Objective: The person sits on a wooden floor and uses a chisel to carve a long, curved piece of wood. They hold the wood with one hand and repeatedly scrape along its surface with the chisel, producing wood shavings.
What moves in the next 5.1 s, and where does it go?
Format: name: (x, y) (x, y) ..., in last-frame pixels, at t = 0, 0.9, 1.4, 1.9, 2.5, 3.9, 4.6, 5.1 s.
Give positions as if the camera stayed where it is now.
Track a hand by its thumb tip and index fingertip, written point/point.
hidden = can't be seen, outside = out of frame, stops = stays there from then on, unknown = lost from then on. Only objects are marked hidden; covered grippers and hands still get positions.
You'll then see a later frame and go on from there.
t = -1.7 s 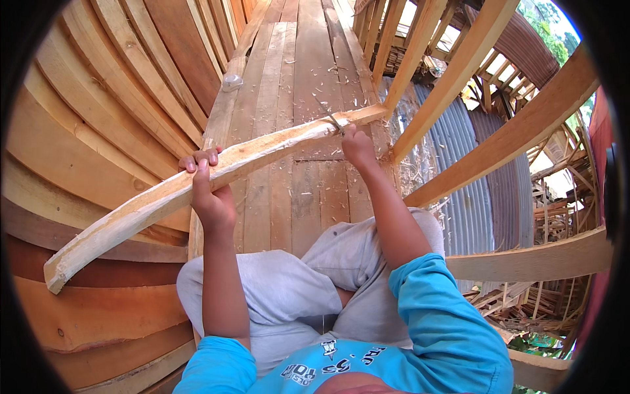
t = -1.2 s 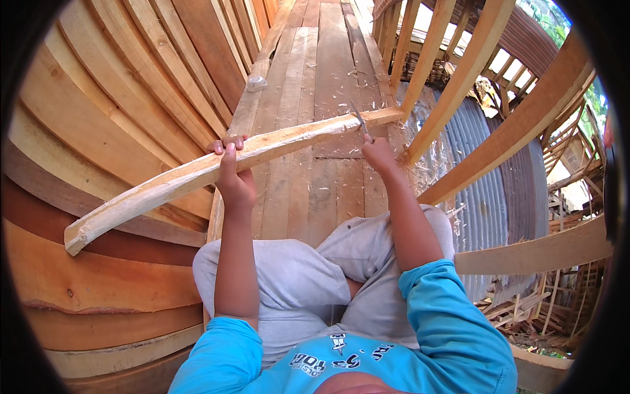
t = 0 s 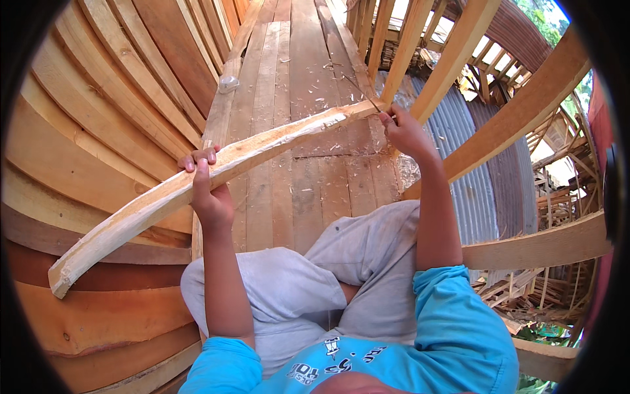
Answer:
long curved piece of wood: (236, 158) (256, 146) (256, 147) (270, 141) (238, 154) (232, 164) (252, 147) (289, 155)
dark-handled carving knife: (374, 105) (353, 109) (359, 111) (408, 93) (372, 109) (353, 105) (350, 96) (363, 104)
left hand: (205, 162)/(193, 167) (201, 166)/(191, 170) (202, 165)/(190, 169) (205, 162)/(194, 167) (191, 211)/(173, 163) (185, 235)/(165, 186) (210, 206)/(193, 186) (290, 200)/(268, 186)
right hand: (378, 117)/(382, 122) (353, 116)/(353, 135) (359, 110)/(360, 127) (399, 103)/(401, 114) (368, 116)/(371, 112) (339, 115)/(341, 129) (331, 109)/(334, 118) (333, 109)/(336, 120)

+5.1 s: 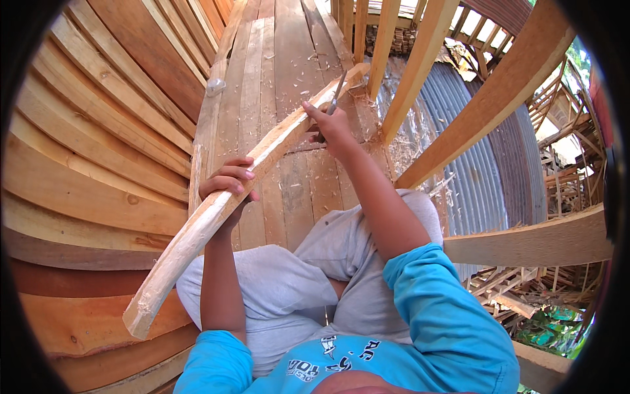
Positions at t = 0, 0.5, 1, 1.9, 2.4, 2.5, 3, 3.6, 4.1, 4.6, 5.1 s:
long curved piece of wood: (262, 156) (265, 153) (260, 153) (249, 157) (239, 167) (237, 167) (219, 158) (201, 172) (190, 171) (203, 175) (210, 163)
dark-handled carving knife: (338, 94) (330, 91) (331, 89) (332, 87) (323, 101) (326, 102) (331, 91) (244, 133) (248, 127) (222, 163) (286, 113)
left hand: (261, 201)/(238, 189) (273, 198)/(254, 187) (262, 199)/(240, 187) (253, 196)/(227, 162) (248, 184)/(219, 138) (247, 183)/(216, 137) (138, 293)/(113, 249) (135, 227)/(138, 234) (135, 203)/(127, 210) (141, 218)/(151, 232) (143, 217)/(146, 225)
right hand: (306, 103)/(312, 113) (302, 103)/(305, 110) (302, 102)/(310, 110) (302, 100)/(316, 105) (294, 111)/(303, 114) (293, 113)/(301, 113) (298, 96)/(303, 100) (268, 153)/(273, 149) (264, 150)/(268, 148) (255, 149)/(270, 174) (301, 119)/(306, 141)

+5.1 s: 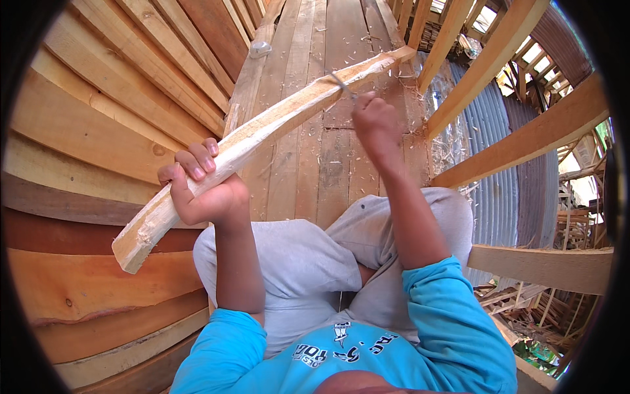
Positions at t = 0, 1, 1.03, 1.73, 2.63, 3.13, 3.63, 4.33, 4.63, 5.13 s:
long curved piece of wood: (271, 122) (273, 126) (273, 126) (270, 123) (289, 131) (308, 27) (255, 58) (273, 103) (286, 94) (285, 97)
dark-handled carving knife: (346, 89) (299, 106) (286, 117) (301, 102) hidden hidden hidden (361, 70) (349, 74) (349, 73)
left hand: (180, 170)/(180, 181) (183, 173)/(183, 188) (184, 174)/(184, 190) (183, 173)/(180, 186) (208, 155)/(196, 164) outside/(198, 2) (160, 52)/(144, 66) (171, 151)/(165, 165) (162, 152)/(158, 163) (162, 155)/(157, 166)
right hand: (362, 97)/(360, 121) (334, 108)/(336, 133) (326, 112)/(330, 137) (335, 108)/(337, 134) (399, 99)/(396, 112) (407, 95)/(404, 104) (401, 114)/(392, 124) (366, 86)/(358, 98) (362, 86)/(359, 108) (356, 88)/(353, 111)

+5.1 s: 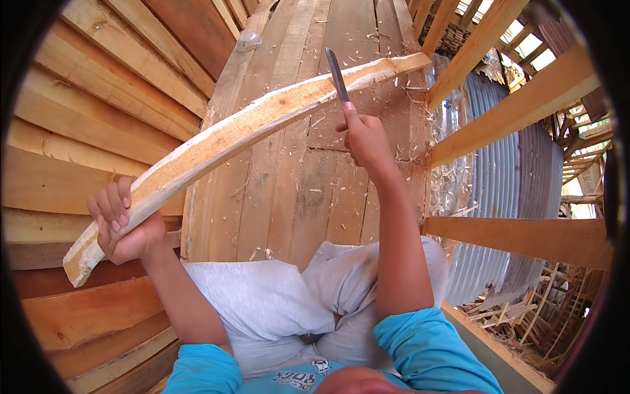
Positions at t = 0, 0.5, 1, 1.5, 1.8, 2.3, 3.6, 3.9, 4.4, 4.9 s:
long curved piece of wood: (246, 125) (211, 154) (189, 174) (179, 181) (193, 172) (199, 158) (205, 164) (208, 164) (206, 162) (201, 166)
dark-handled carving knife: (341, 86) (301, 100) (268, 136) (362, 97) (265, 123) (288, 120) (261, 126) (292, 107) (295, 111) (289, 108)
left hand: (103, 220)/(104, 225) (105, 233)/(106, 234) (106, 235)/(110, 235) (111, 238)/(112, 238) (105, 235)/(108, 237) (110, 211)/(110, 218) (107, 233)/(109, 240) (106, 233)/(109, 239) (109, 226)/(109, 231) (111, 224)/(112, 230)
right hand: (348, 106)/(341, 134) (324, 111)/(321, 149) (305, 130)/(312, 154) (384, 110)/(380, 131) (305, 124)/(309, 157) (323, 115)/(327, 135) (323, 117)/(326, 145) (329, 116)/(330, 142) (322, 115)/(325, 140) (323, 116)/(324, 142)

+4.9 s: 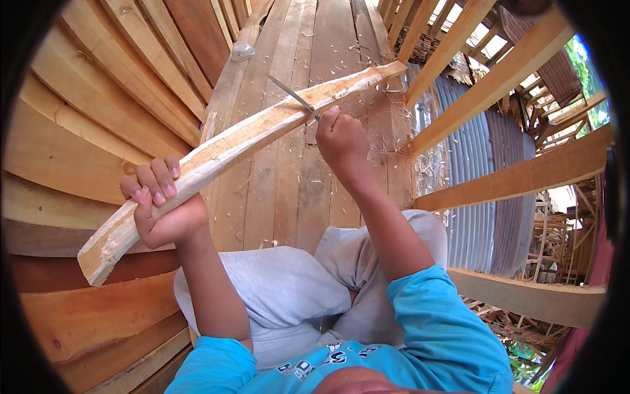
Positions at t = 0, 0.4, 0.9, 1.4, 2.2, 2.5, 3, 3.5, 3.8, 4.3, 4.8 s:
long curved piece of wood: (248, 136) (244, 135) (230, 146) (225, 148) (240, 139) (246, 134) (238, 138) (260, 134) (267, 133) (270, 137) (251, 135)
dark-handled carving knife: (303, 102) (307, 102) (310, 103) (290, 124) (329, 94) (329, 97) (287, 133) (339, 90) (347, 89) (336, 101) (301, 113)
left hand: (145, 191)/(141, 201) (146, 187)/(142, 199) (150, 195)/(145, 202) (148, 196)/(144, 203) (146, 191)/(142, 199) (147, 189)/(143, 198) (145, 190)/(140, 200) (148, 191)/(145, 198) (168, 184)/(160, 189) (167, 182)/(160, 189) (76, 223)/(84, 235)
right hand: (334, 108)/(331, 131) (335, 108)/(334, 131) (339, 108)/(340, 130) (329, 118)/(329, 141) (350, 103)/(345, 126) (354, 100)/(350, 122) (339, 107)/(335, 130) (350, 104)/(345, 124) (360, 101)/(356, 121) (363, 110)/(355, 132) (332, 110)/(328, 135)

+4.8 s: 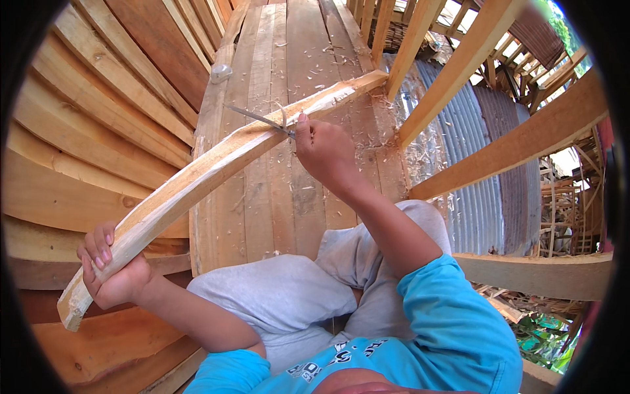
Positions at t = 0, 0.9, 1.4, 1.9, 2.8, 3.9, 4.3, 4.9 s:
long curved piece of wood: (228, 156) (195, 181) (208, 164) (200, 178) (196, 196) (213, 173) (214, 174) (210, 178)
dark-handled carving knife: (275, 125) (257, 128) (256, 130) (268, 146) (286, 111) (280, 105) (285, 110) (299, 101)
left hand: (84, 259)/(92, 268) (121, 232)/(126, 229) (121, 212)/(129, 220) (104, 235)/(113, 242) (133, 241)/(132, 241) (128, 234)/(131, 236) (131, 240)/(130, 238) (130, 240)/(130, 238)
right hand: (302, 116)/(305, 142) (274, 148)/(290, 162) (274, 141)/(294, 156) (295, 128)/(305, 154) (313, 122)/(318, 149) (297, 117)/(308, 138) (295, 112)/(317, 145) (310, 103)/(331, 135)

